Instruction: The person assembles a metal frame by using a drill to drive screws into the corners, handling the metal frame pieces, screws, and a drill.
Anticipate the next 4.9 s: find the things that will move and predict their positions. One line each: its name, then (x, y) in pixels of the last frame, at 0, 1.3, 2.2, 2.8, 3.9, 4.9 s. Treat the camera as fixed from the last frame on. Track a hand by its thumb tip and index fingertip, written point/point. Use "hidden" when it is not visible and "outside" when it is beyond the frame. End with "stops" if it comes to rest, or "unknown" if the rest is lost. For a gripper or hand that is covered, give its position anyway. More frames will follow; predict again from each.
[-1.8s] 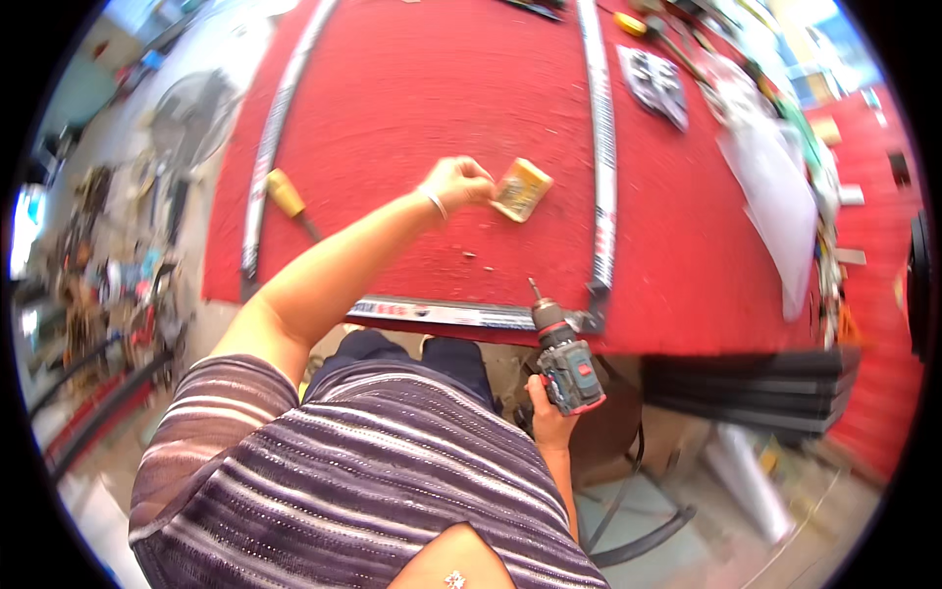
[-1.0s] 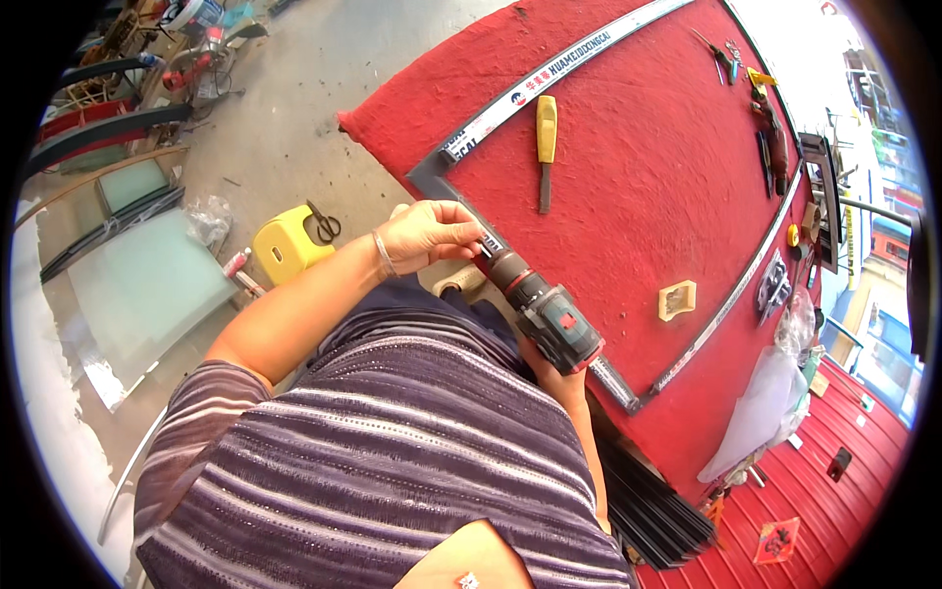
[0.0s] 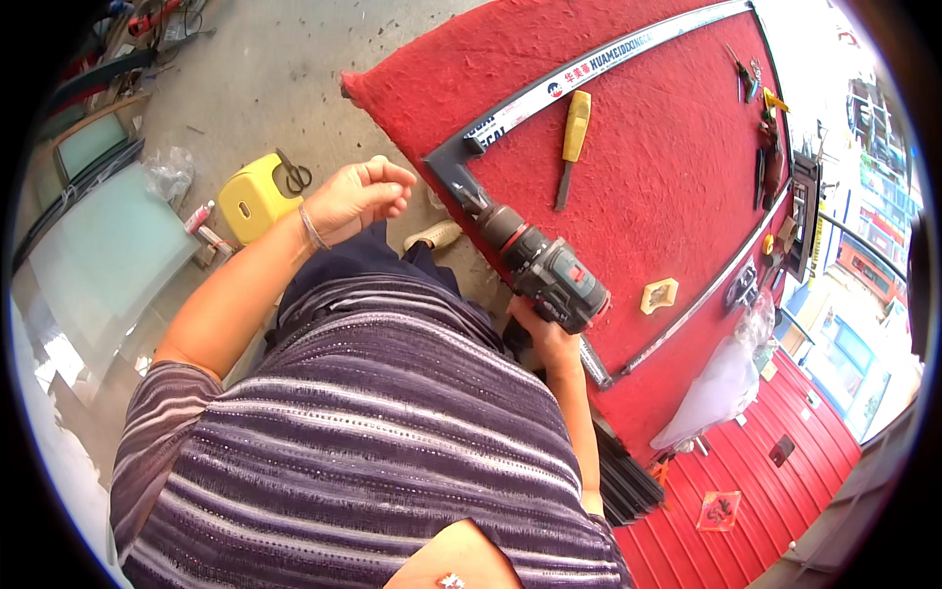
gray and red cordless drill: (553, 280) (539, 208) (541, 203) (528, 187) (536, 199) (523, 186)
left hand: (403, 181)/(412, 179) (449, 189)/(461, 131) stops
right hand: (509, 303)/(520, 284) (534, 243)/(545, 232) (537, 240)/(548, 226) (540, 214)/(552, 190) (556, 209)/(569, 186) (557, 186)/(558, 169)

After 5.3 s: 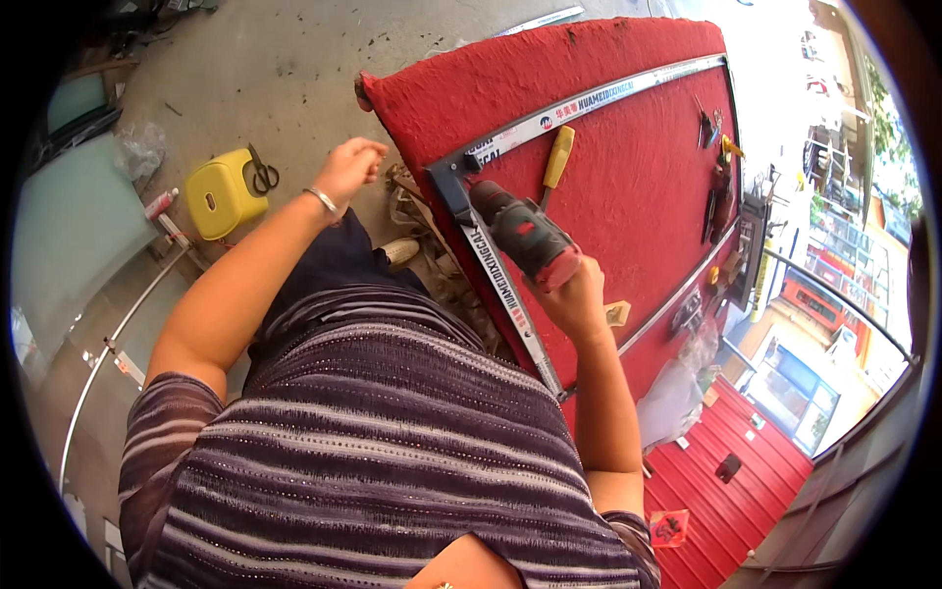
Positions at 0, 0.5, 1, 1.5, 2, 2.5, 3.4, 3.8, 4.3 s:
gray and red cordless drill: (530, 241) (505, 300) (503, 300) (503, 291) (489, 264) (495, 258) (497, 248) (505, 246) (514, 252)
small screw: hidden (423, 207) (424, 230) (447, 212) (450, 194) (452, 193) hidden hidden hidden
left hand: (380, 159)/(384, 148) (416, 184)/(420, 196) (419, 216)/(425, 219) (442, 200)/(444, 210) (444, 196)/(451, 195) (447, 196)/(451, 195) (442, 199)/(445, 200) (438, 212)/(471, 148) (445, 208)/(471, 152)
right hand: (532, 267)/(536, 255) (485, 330)/(494, 313) (481, 326)/(489, 303) (496, 318)/(502, 290) (500, 284)/(508, 256) (506, 275)/(512, 254) (506, 268)/(521, 258) (514, 259)/(532, 241) (525, 257)/(542, 240)

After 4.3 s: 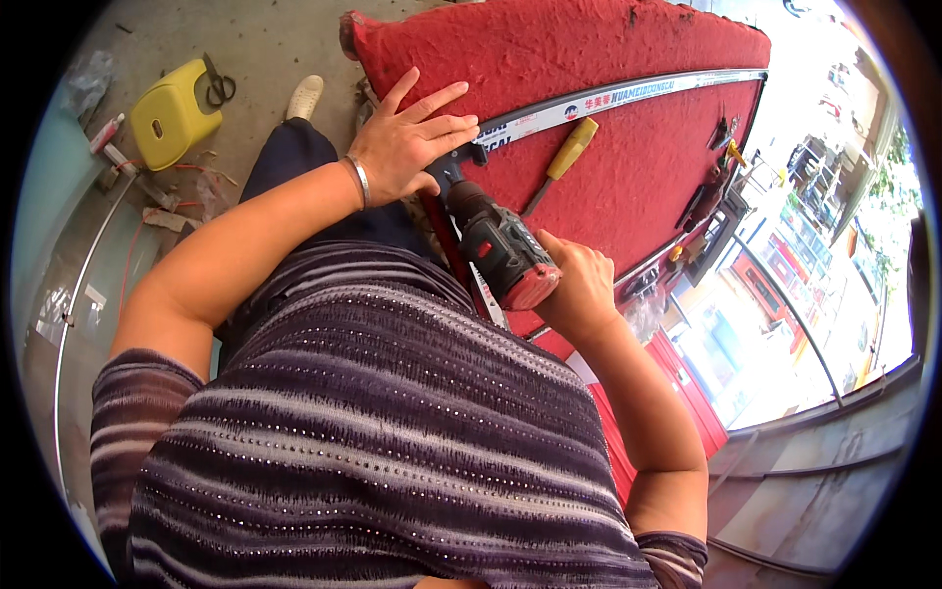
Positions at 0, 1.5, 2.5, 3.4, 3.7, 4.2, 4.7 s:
gray and red cordless drill: (503, 250) (476, 219) (569, 246) (569, 246) hidden hidden hidden
metal frame with corner brackets: (486, 296) (486, 296) (474, 268) (476, 315) (390, 397) (367, 513) outside
left hand: (433, 185)/(477, 129) (412, 157)/(464, 115) (438, 72)/(452, 35) (315, 114)/(273, 72) (160, 175)/(143, 173) (280, 390)/(236, 356) (266, 544)/(253, 542)
right hand: (518, 270)/(538, 255) (521, 236)/(520, 226) (529, 299)/(536, 307) (668, 337)/(670, 333) (766, 352)/(765, 334) unknown

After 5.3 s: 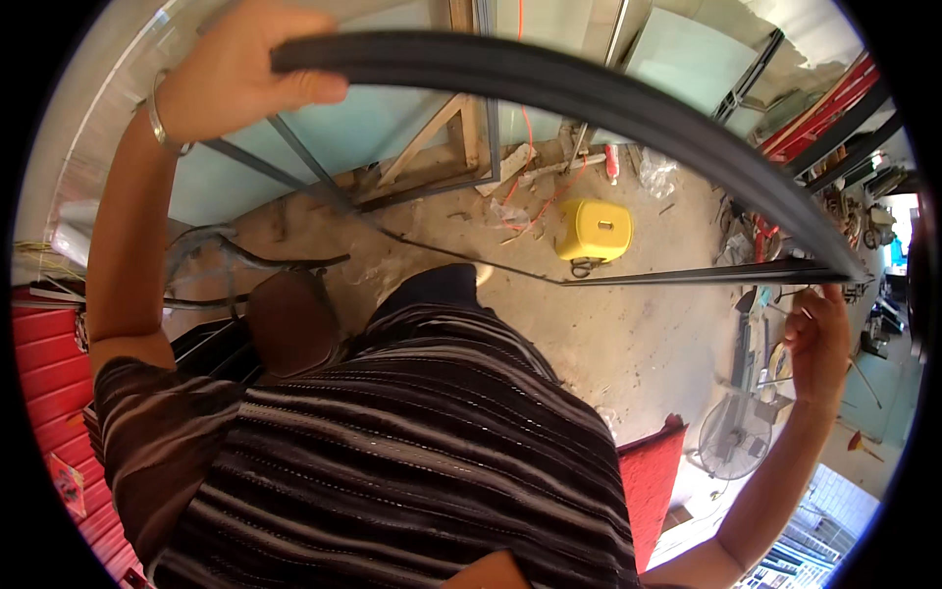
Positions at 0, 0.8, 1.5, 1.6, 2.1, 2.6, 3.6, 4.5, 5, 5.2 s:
metal frame with corner brackets: (589, 91) (312, 140) (292, 172) (296, 176) (294, 157) (310, 35) outside (542, 135) (542, 135) hidden
metal frame with printed film: (302, 155) (302, 155) outside outside outside (786, 89) (850, 328) (891, 377) (806, 518) (654, 565)
left hand: (347, 95)/(302, 76) (205, 161)/(194, 148) (191, 191)/(183, 172) (203, 190)/(193, 171) (202, 183)/(193, 173) (235, 83)/(221, 74) outside outside/(590, 63) (816, 176)/(807, 236) (830, 376)/(814, 401)
right hand: (817, 289)/(813, 262) outside outside outside outside (833, 225)/(838, 232) (823, 417)/(830, 426) (830, 494)/(853, 480) outside outside

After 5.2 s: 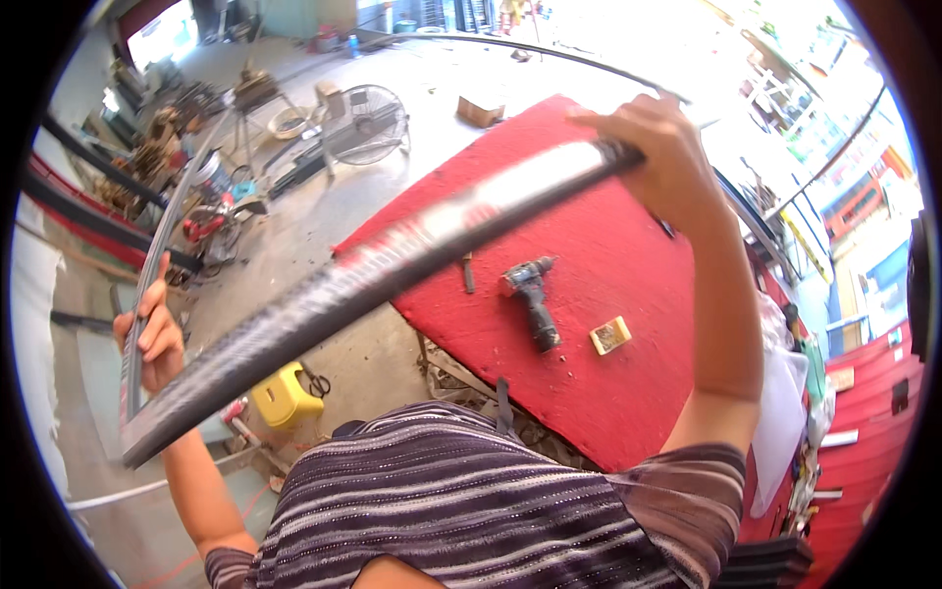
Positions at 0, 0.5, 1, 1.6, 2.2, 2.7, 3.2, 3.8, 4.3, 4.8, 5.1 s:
metal frame with printed film: (397, 258) (555, 308) (516, 370) (492, 369) (509, 377) (524, 387) (508, 384) (487, 361) stops
left hand: (130, 308)/(167, 255) (424, 131)/(471, 128) (430, 219)/(434, 228) (410, 245)/(407, 234) (480, 247)/(486, 232) (520, 368)/(528, 369) (489, 374)/(513, 364) (587, 437)/(584, 433) (588, 434)/(585, 429) (580, 441)/(583, 437) (588, 439)/(585, 431)
right hand: (599, 145)/(583, 128) (697, 366)/(692, 355) (592, 410)/(591, 400) (544, 421)/(573, 396) (596, 446)/(603, 442) (615, 449)/(616, 451) (606, 441)/(608, 449) (595, 436)/(598, 442) (594, 429)/(594, 437) (589, 423)/(593, 430) (592, 428)/(596, 437)

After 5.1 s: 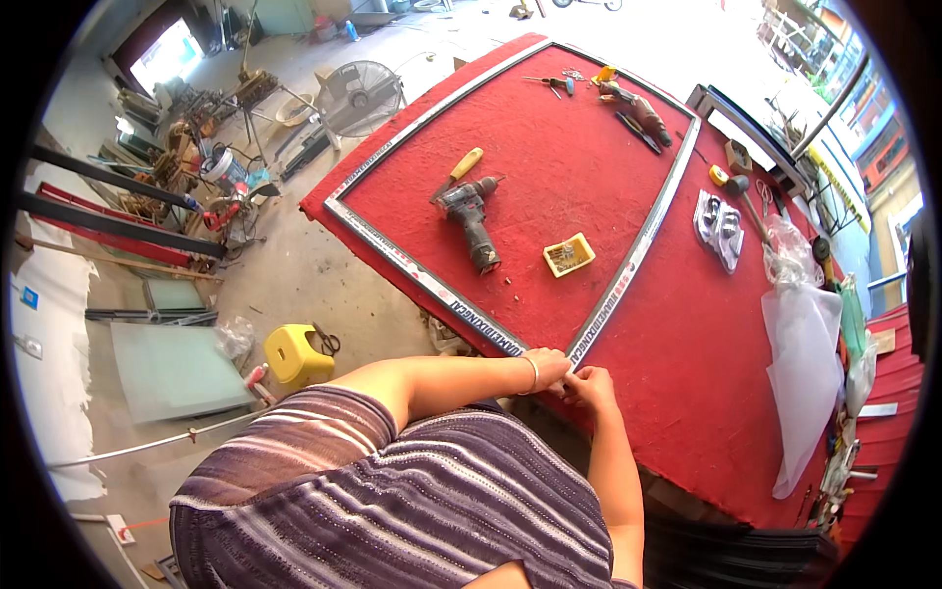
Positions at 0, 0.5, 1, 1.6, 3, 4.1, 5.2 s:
left hand: (557, 383)/(557, 374) (562, 386)/(559, 382) (553, 375)/(551, 369) (559, 375)/(553, 371) (528, 315)/(522, 326) (564, 385)/(564, 370) (551, 376)/(554, 367)
right hand: (565, 371)/(571, 382) (568, 376)/(571, 384) (562, 369)/(562, 375) (562, 369)/(566, 378) (560, 367)/(564, 379) (568, 358)/(566, 372) (585, 350)/(571, 372)

